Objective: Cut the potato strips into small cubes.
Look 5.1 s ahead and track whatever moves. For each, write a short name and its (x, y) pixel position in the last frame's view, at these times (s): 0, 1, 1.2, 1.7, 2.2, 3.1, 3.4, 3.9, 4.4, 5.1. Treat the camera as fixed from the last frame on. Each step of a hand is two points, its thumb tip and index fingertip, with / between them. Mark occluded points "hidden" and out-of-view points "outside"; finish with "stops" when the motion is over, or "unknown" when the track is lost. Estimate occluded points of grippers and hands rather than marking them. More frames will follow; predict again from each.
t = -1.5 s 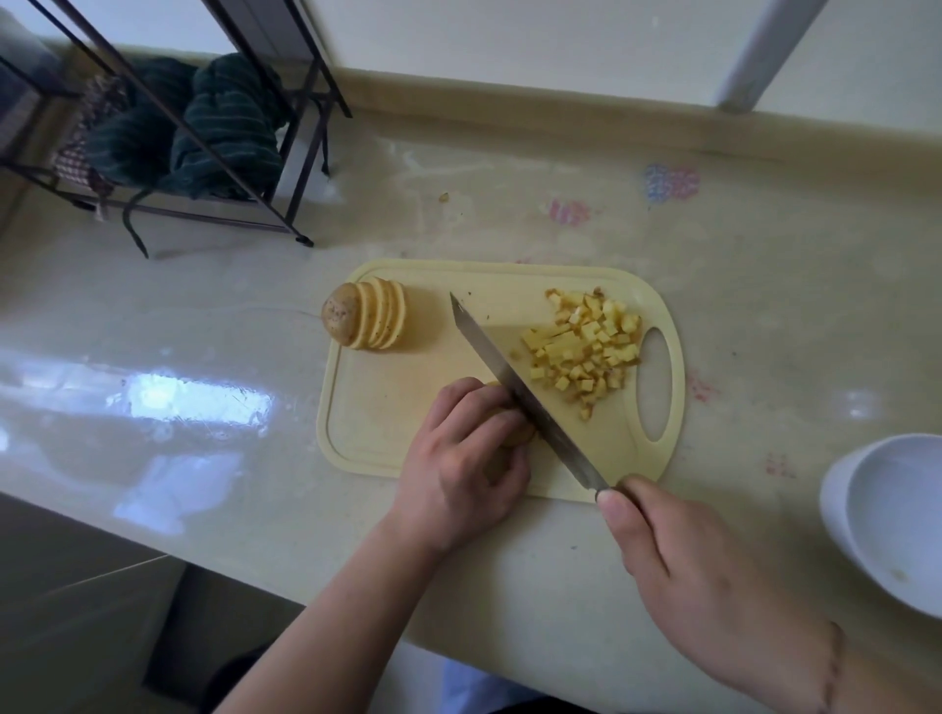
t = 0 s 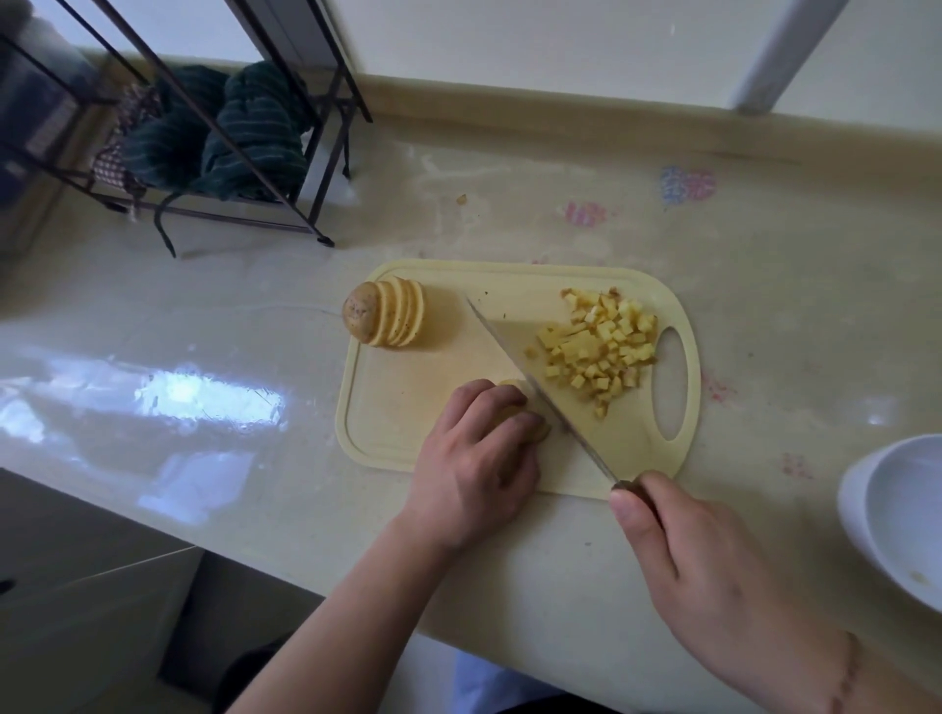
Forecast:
steel cleaver with wooden handle: (564, 421) (555, 424) (553, 437) (551, 433) (544, 427) (535, 418) (534, 443) (514, 423) (528, 447) (522, 432)
bunch of potato strips: (524, 409) (525, 415) (524, 420) (518, 419) (513, 418) (502, 418) (508, 426) hidden hidden hidden
left hand: (525, 433)/(527, 417) (526, 432)/(522, 423) (519, 433)/(518, 428) (520, 430)/(520, 427) (521, 436)/(516, 433) (511, 439)/(509, 432) (505, 436)/(502, 433) (505, 437)/(505, 432) (500, 449)/(498, 442) (502, 446)/(501, 441)
right hand: (623, 501)/(641, 538) (616, 506)/(640, 549) (622, 527)/(633, 558) (610, 510)/(632, 555) (618, 508)/(632, 545) (603, 475)/(637, 523) (610, 516)/(646, 553) (583, 484)/(615, 521) (600, 517)/(640, 552) (601, 490)/(634, 526)

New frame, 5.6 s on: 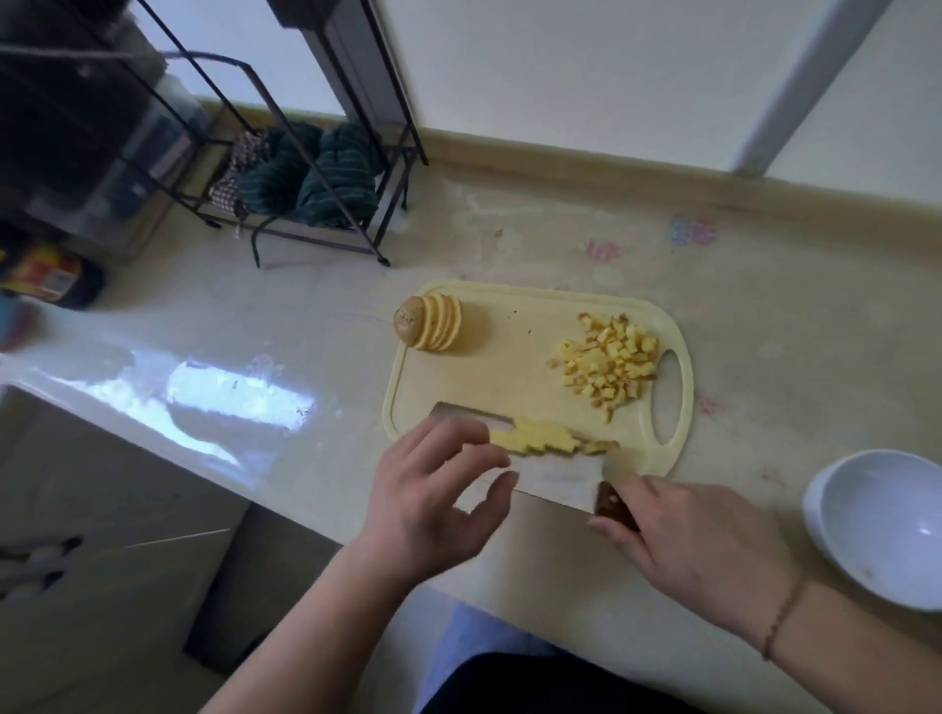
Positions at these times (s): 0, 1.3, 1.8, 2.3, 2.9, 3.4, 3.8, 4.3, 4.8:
steel cleaver with wooden handle: (551, 468) (502, 512) (509, 512) (579, 558) (573, 438) (561, 422) (538, 413) (544, 379) (545, 400)
bunch of potato strips: (533, 437) (525, 422) (521, 421) (517, 420) (523, 417) (519, 419) (518, 423) (530, 409) (536, 395)
left hand: (511, 466)/(501, 455) (547, 419)/(546, 399) (564, 448)/(568, 443) (520, 394)/(517, 387) (521, 440)/(520, 383) (491, 457)/(507, 396) (504, 446)/(513, 394) (532, 425)/(518, 377) (528, 410)/(532, 390)
right hand: (594, 518)/(624, 518) (555, 552)/(599, 543) (557, 549)/(600, 530) (660, 629)/(689, 626) (602, 524)/(594, 546) (580, 510)/(571, 527) (550, 491)/(546, 526) (562, 447)/(560, 482) (560, 480)/(563, 504)

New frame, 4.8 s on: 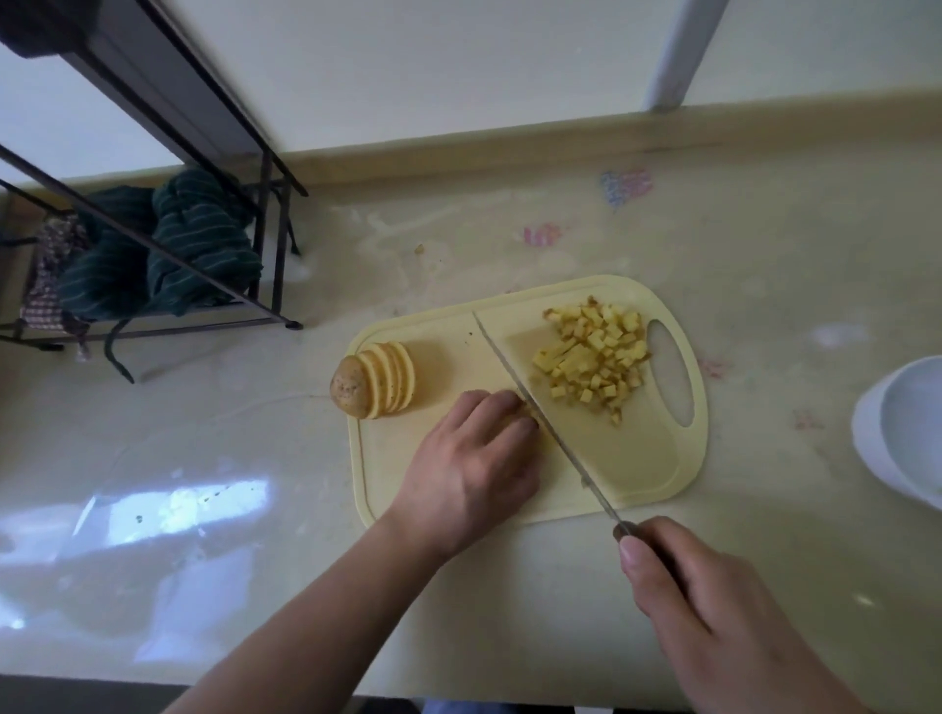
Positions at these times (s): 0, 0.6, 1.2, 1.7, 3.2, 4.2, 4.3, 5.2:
steel cleaver with wooden handle: (562, 443) (576, 453) (564, 407) (573, 456) (532, 418) (535, 438) (543, 435) (526, 454)
left hand: (528, 443)/(524, 418) (525, 431)/(527, 424) (527, 437)/(519, 428) (524, 434)/(520, 425) (513, 433)/(507, 422) (507, 437)/(500, 427) (508, 438)/(498, 431) (502, 446)/(495, 436)
right hand: (636, 560)/(626, 561) (685, 584)/(642, 567) (637, 495)/(631, 517) (642, 540)/(644, 573) (603, 492)/(611, 528) (610, 525)/(609, 548) (618, 513)/(617, 538) (603, 545)/(603, 561)

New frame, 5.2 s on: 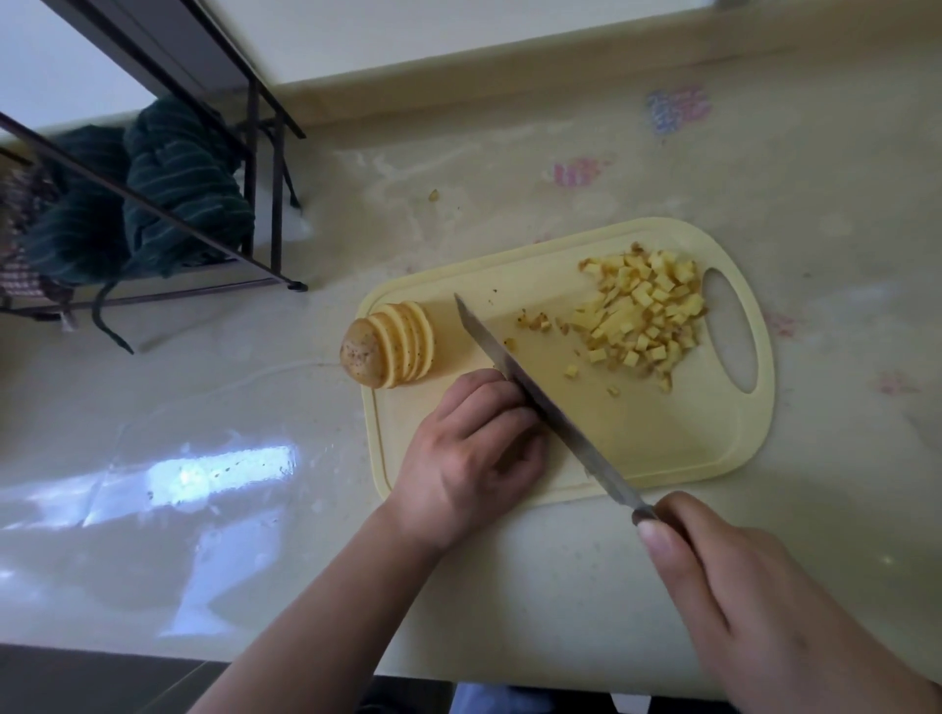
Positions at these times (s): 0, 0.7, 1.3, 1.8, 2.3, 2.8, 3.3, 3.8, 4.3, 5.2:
steel cleaver with wooden handle: (567, 430) (577, 469) (594, 428) (648, 364) (696, 405) (705, 454) (697, 464) (702, 468) (724, 467) (633, 396)
bunch of potato strips: hidden (515, 415) (521, 407) (526, 400) (577, 399) (651, 397) hidden hidden hidden hidden
small stack of round potato slices: (421, 342) (421, 342) (421, 342) (421, 342) (421, 342) (421, 342) (421, 342) (421, 342) (426, 342) (478, 440)
left hand: (532, 418)/(525, 407) (520, 425)/(513, 423) (512, 427)/(512, 424) (529, 419)/(518, 405) (544, 386)/(549, 375) (642, 422)/(588, 434) (619, 337)/(597, 363) (556, 375)/(554, 351) (443, 373)/(429, 287) (519, 474)/(468, 425)
right hand: (668, 541)/(659, 552) (666, 579)/(687, 608) (718, 528)/(683, 516) (777, 469)/(741, 488) (834, 519)/(837, 524) (789, 538)/(787, 475) (800, 545)/(800, 479) (860, 592)/(867, 543) (851, 585)/(898, 586) (729, 450)/(715, 513)

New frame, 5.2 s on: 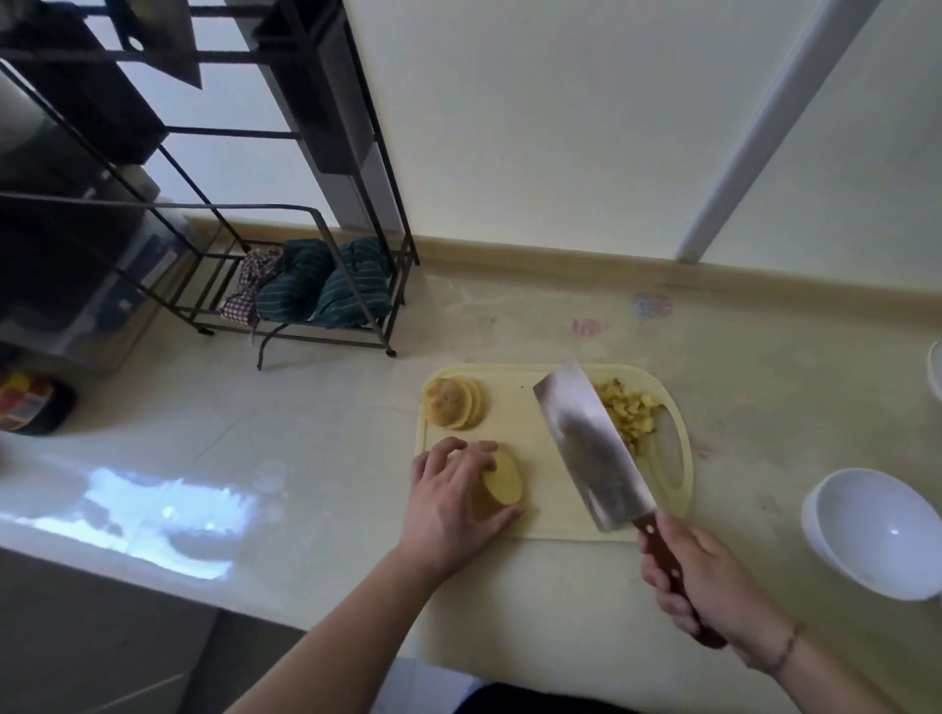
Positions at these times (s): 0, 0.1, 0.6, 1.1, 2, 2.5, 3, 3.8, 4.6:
steel cleaver with wooden handle: (601, 467) (607, 461) (559, 475) (562, 476) (564, 468) (570, 497) (558, 471) (554, 472) (560, 499)
small stack of round potato slices: (497, 477) (509, 469) (531, 475) (536, 466) (534, 470) (531, 466) (535, 471) (533, 472) hidden
left hand: (519, 508)/(492, 467) (533, 504)/(504, 462) (540, 490)/(540, 467) (536, 491)/(537, 478) (533, 491)/(530, 481) (531, 487)/(533, 478) stops
right hand: (652, 508)/(640, 551) (653, 510)/(643, 553) (594, 542)/(603, 579) (605, 550)/(606, 570) (607, 539)/(607, 566) (632, 573)/(619, 588) (599, 539)/(608, 576) (596, 532)/(605, 571) (603, 568)/(611, 595)

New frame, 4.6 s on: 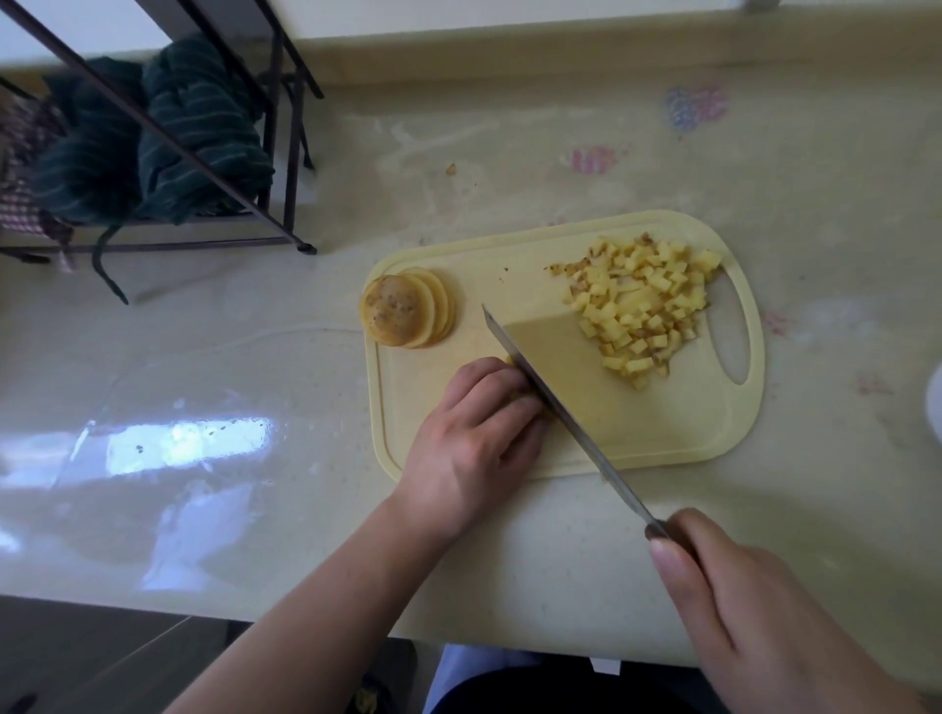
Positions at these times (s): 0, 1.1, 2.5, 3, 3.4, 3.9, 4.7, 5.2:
steel cleaver with wooden handle: (583, 439) (552, 396) (579, 393) (551, 495) (576, 502) (646, 521) (699, 391) (872, 491)
small stack of round potato slices: hidden (531, 384) (530, 391) (517, 451) (543, 434) (560, 405) (566, 422) (553, 400)
left hand: (533, 404)/(527, 396) (533, 399)/(531, 394) (511, 400)/(522, 395) (516, 494)/(499, 451) (512, 452)/(516, 430) (548, 425)/(542, 394) (682, 294)/(628, 318) (538, 409)/(532, 345)
right hand: (669, 558)/(671, 567) (626, 503)/(644, 537) (671, 494)/(661, 524) (618, 561)/(650, 532) (651, 563)/(667, 523) (769, 593)/(788, 566) (782, 469)/(774, 407) outside

